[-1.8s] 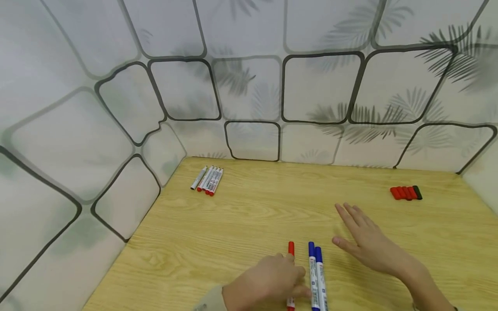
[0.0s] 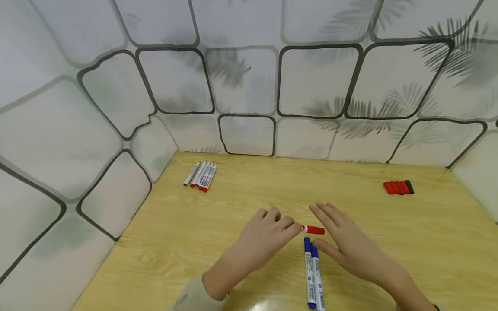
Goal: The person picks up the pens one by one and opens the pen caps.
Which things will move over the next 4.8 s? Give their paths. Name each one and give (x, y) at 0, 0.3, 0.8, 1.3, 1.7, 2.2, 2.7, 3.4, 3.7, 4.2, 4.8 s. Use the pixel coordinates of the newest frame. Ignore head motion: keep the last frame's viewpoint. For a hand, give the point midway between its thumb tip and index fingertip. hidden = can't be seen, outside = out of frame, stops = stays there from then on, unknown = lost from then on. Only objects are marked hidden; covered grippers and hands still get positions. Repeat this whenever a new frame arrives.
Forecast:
white marker with red end: (303, 228) (309, 230) (305, 236) (306, 236) (309, 239) (308, 244) (305, 243) (305, 239) (304, 240) (268, 208) (259, 199)
red marker cap: (316, 230) (317, 231) (313, 237) (313, 238) (315, 242) hidden hidden hidden hidden (352, 215) (355, 216)
left hand: (290, 230) (296, 231) (294, 234) (293, 233) (301, 233) (299, 241) (293, 240) (299, 240) (296, 238) (263, 211) (249, 201)
right hand: (310, 223) (309, 229) (309, 239) (307, 237) (308, 242) (310, 252) (310, 250) (308, 244) (312, 241) (345, 219) (347, 220)

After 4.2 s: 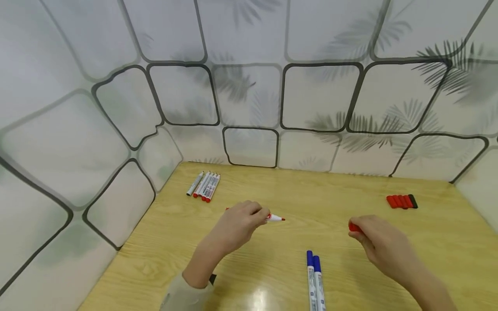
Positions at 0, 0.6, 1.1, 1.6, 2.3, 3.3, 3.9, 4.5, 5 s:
white marker with red end: (271, 218) (262, 209) (244, 194) (221, 181) (192, 175) (195, 178) (195, 179) (196, 182) (196, 184)
red marker cap: (354, 227) (357, 227) (355, 229) (356, 232) (356, 232) (360, 232) (360, 233) (359, 232) (365, 228)
left hand: (266, 221) (252, 211) (243, 200) (222, 185) (191, 176) (192, 178) (194, 177) (196, 173) (222, 185)

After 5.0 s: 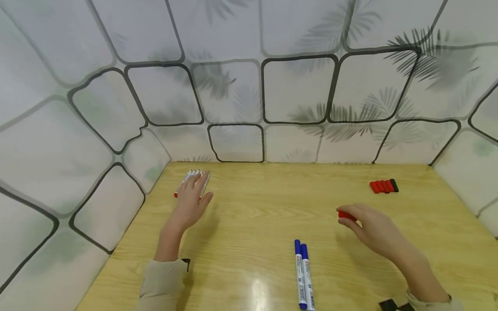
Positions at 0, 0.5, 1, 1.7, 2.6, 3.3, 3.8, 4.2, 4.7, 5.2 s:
red marker cap: (346, 215) (353, 211) (364, 200) (391, 187) (404, 181) (396, 181) (394, 181) (392, 181) (392, 185) hidden
left hand: (208, 183) (219, 191) (218, 191) (236, 199) (241, 204) (241, 206) (239, 206) (238, 206) (236, 206) (271, 247)
right hand: (336, 216) (345, 211) (361, 202) (387, 188) (405, 184) (400, 183) stops

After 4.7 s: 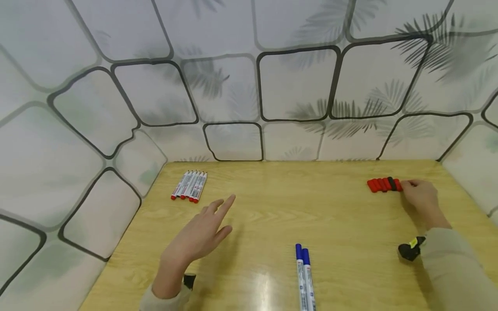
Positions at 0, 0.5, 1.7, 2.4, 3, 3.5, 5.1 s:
white marker with blue end: (301, 283) (301, 283) (292, 265) (278, 249) (288, 243) (290, 234) (229, 211)
blue marker cap: (299, 251) (299, 251) (297, 250) (284, 242) (299, 243) (302, 235) hidden
left hand: (233, 212) (270, 254) (289, 292) (266, 270) (269, 252) (273, 238) (223, 222)

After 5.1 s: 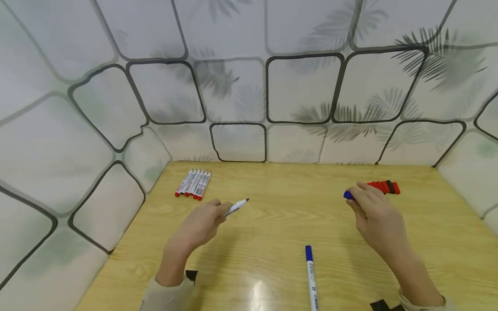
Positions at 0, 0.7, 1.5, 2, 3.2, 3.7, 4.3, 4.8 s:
white marker with blue end: (234, 208) (179, 177) (164, 182) (172, 179) (179, 182) stops
left hand: (230, 218) (180, 181) (161, 186) (172, 181) (178, 176) (178, 177) (196, 181) (209, 187)

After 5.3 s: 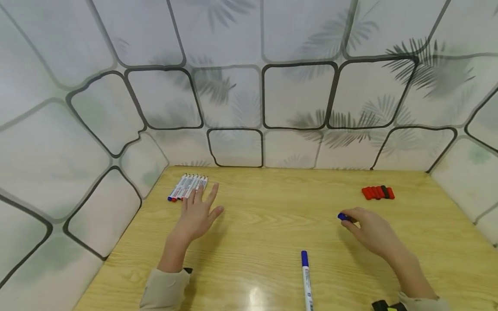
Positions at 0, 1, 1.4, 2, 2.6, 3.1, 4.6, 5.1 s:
blue marker cap: (343, 217) (361, 206) (385, 193) (402, 192) (394, 189) (394, 190) stops
left hand: (219, 195) (218, 198) (213, 196) (216, 198) (215, 198) (215, 198) (239, 205) (275, 231)
right hand: (339, 220) (360, 207) (383, 195) (403, 196) (398, 192) (401, 191) (337, 197) (331, 200)

